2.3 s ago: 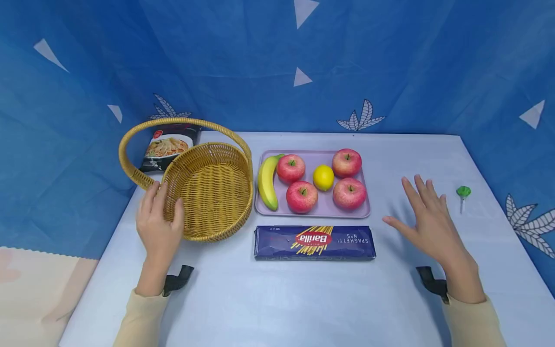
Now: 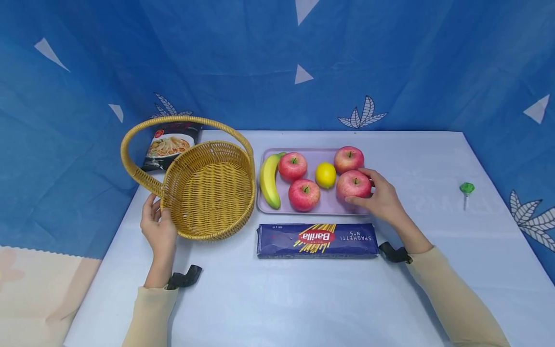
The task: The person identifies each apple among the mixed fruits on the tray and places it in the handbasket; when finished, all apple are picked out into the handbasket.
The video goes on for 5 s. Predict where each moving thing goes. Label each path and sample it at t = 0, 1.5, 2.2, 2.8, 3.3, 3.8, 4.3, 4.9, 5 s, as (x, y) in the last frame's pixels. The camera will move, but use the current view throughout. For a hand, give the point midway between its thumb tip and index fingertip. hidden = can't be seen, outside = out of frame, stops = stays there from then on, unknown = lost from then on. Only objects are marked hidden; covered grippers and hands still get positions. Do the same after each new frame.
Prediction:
red apple: (354, 187) (211, 183) (202, 177) stops
right hand: (354, 184) (207, 182) (199, 177) (201, 181) (201, 180) (202, 179) (200, 184) (267, 189) (288, 180)

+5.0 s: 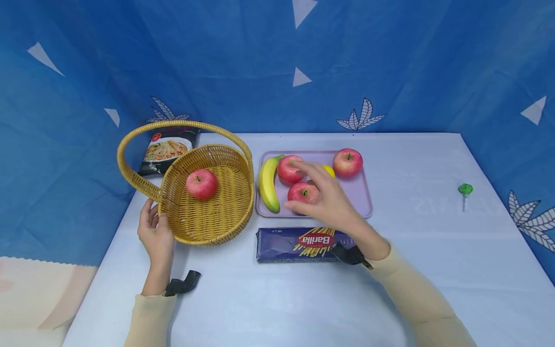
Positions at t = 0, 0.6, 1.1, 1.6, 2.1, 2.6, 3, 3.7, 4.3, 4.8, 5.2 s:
red apple: (348, 163) (348, 163) (348, 163) (348, 163) (347, 163) (348, 162) (351, 159) (322, 165) (238, 196) (209, 190) (214, 182)
right hand: (287, 184) (355, 140) (356, 146) (352, 153) (349, 160) (349, 160) (353, 156) (322, 162) (235, 194) (207, 189) (212, 182)

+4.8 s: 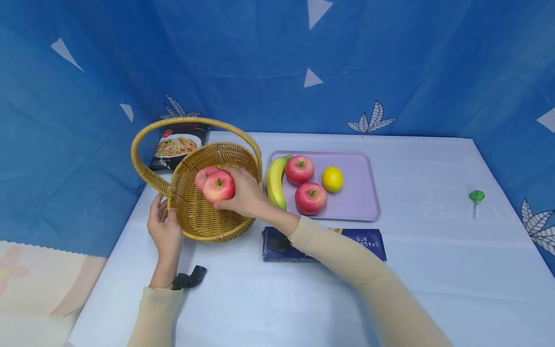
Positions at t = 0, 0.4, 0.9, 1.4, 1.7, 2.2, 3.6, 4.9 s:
red apple: (219, 187) (223, 179) (224, 171) (227, 167) (228, 167) stops
right hand: (216, 186) (221, 179) (223, 170) (225, 165) (225, 166) (227, 166) (311, 187) (313, 196)

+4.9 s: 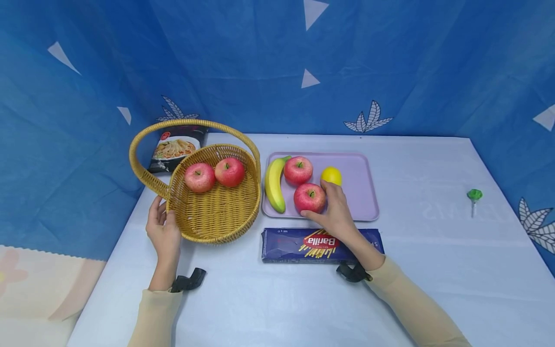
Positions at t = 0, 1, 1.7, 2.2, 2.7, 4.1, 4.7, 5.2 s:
red apple: (310, 199) (309, 199) (308, 202) (302, 195) (271, 187) (199, 198) (199, 202) (194, 204)
right hand: (312, 197) (311, 199) (310, 201) (304, 197) (270, 188) (196, 198) stops

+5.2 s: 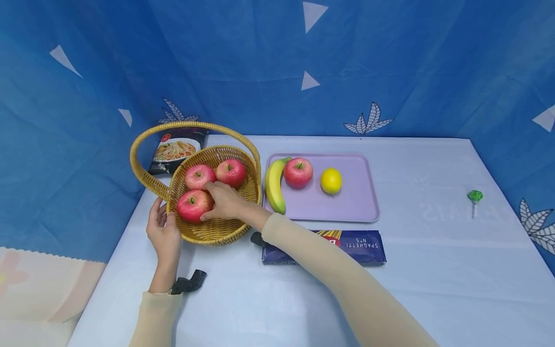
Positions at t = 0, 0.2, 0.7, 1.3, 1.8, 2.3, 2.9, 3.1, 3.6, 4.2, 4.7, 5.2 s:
red apple: (298, 173) (298, 173) (298, 173) (298, 173) (298, 173) (298, 173) (298, 173) (297, 172) (297, 171) (297, 171) (300, 164) (281, 177)
right hand: (198, 203) (198, 203) (212, 206) (283, 151) (300, 149) (299, 160) (295, 166) (295, 167) (296, 170) (295, 169) (299, 162) (278, 173)

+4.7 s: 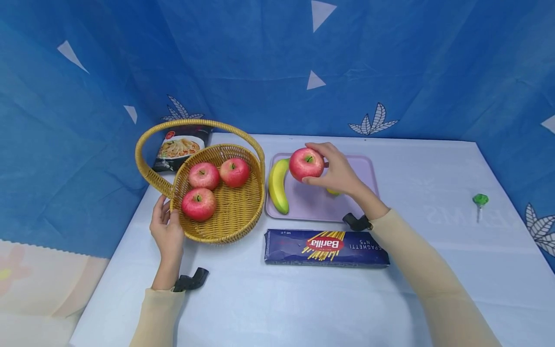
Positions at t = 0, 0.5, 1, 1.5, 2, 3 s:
red apple: (306, 165) (288, 177) (240, 192) (226, 194) (227, 197) (229, 199)
right hand: (304, 162) (283, 173) (232, 191) (222, 194) (225, 197) (225, 197)

